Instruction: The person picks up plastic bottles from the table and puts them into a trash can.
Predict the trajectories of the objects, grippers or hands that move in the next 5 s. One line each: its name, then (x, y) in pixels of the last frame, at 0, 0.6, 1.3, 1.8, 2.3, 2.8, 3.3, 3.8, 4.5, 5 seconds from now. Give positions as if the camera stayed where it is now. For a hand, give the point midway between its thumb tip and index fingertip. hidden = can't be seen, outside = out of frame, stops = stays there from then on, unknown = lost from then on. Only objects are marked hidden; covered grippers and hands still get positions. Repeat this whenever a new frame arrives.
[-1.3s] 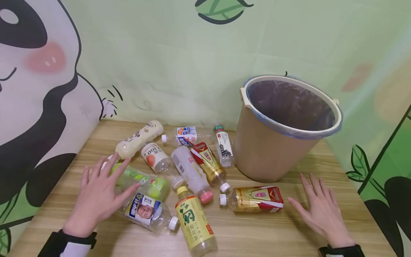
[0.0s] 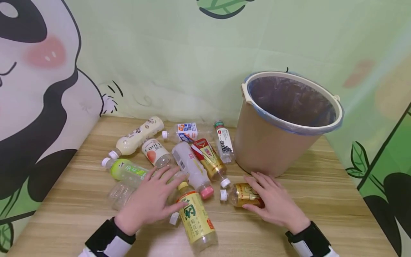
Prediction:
gold and red label bottle: (247, 195) (249, 200) (247, 202) (240, 182) (235, 160) (251, 112) (284, 78) (264, 103) hidden hidden
left hand: (187, 184) (204, 194) (202, 182) (206, 177) (211, 172) (210, 167) (208, 167) (208, 167) (204, 167) (191, 172)
right hand: (239, 187) (244, 195) (241, 193) (236, 170) (234, 150) (251, 105) (283, 74) (280, 81) (256, 101) (231, 139)

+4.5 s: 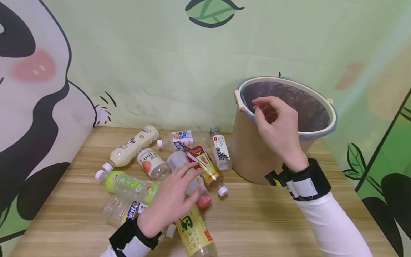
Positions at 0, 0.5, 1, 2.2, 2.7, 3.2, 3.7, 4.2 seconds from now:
clear bottle with blue portrait label: (131, 212) (131, 212) (131, 212) (141, 224) (140, 228) (139, 228) (136, 228) (134, 225)
left hand: (200, 175) (187, 181) (167, 185) (150, 214) (147, 217) (146, 217) (143, 218) (142, 215)
right hand: (249, 107) (226, 146) (213, 169) (203, 186) stops

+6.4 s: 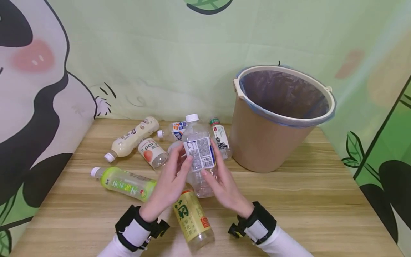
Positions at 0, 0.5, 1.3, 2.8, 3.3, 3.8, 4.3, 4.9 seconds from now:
clear bottle with blue portrait label: (200, 155) (201, 156) (214, 142) (292, 72) (269, 109) hidden hidden hidden
left hand: (189, 148) (189, 149) (189, 155) (186, 156) (185, 157) (184, 157) (182, 162) (158, 170)
right hand: (204, 153) (205, 155) (217, 141) (287, 76) (284, 82) (274, 89) (250, 105) (209, 144)

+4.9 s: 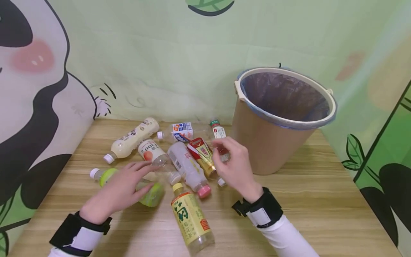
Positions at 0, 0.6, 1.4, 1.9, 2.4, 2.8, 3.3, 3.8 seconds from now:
green label bottle: (127, 187) (131, 188) (132, 188) (132, 190) (142, 184) (152, 161) (163, 152) (177, 152)
left hand: (158, 172) (144, 180) (136, 182) (136, 186) (145, 181) (157, 162) (169, 144) (178, 144)
right hand: (210, 146) (194, 159) (195, 161) (198, 161) (200, 161) (202, 160) (200, 157) (193, 154)

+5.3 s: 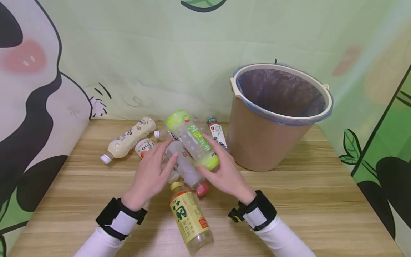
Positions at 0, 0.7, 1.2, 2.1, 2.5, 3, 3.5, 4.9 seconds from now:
green label bottle: (195, 142) (201, 127) (215, 89) (283, 58) (259, 105) stops
left hand: (175, 145) (176, 151) (181, 156) (186, 162) (185, 163) (185, 163) (181, 164) (170, 157)
right hand: (199, 149) (206, 135) (220, 105) (277, 71) (279, 75) (266, 89) (237, 118) (207, 155)

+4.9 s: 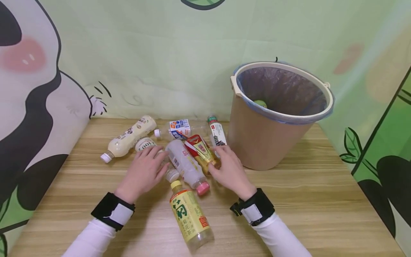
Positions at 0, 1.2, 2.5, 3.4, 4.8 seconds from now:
gold and red label bottle: (202, 154) (198, 153) (207, 146) (197, 161) (208, 146)
clear C100 bottle with white label: (146, 146) (146, 146) (146, 152) (139, 160) (139, 160)
left hand: (170, 156) (171, 158) (174, 157) (182, 140) (183, 146)
right hand: (207, 154) (193, 152) (207, 145) (196, 160) (206, 146)

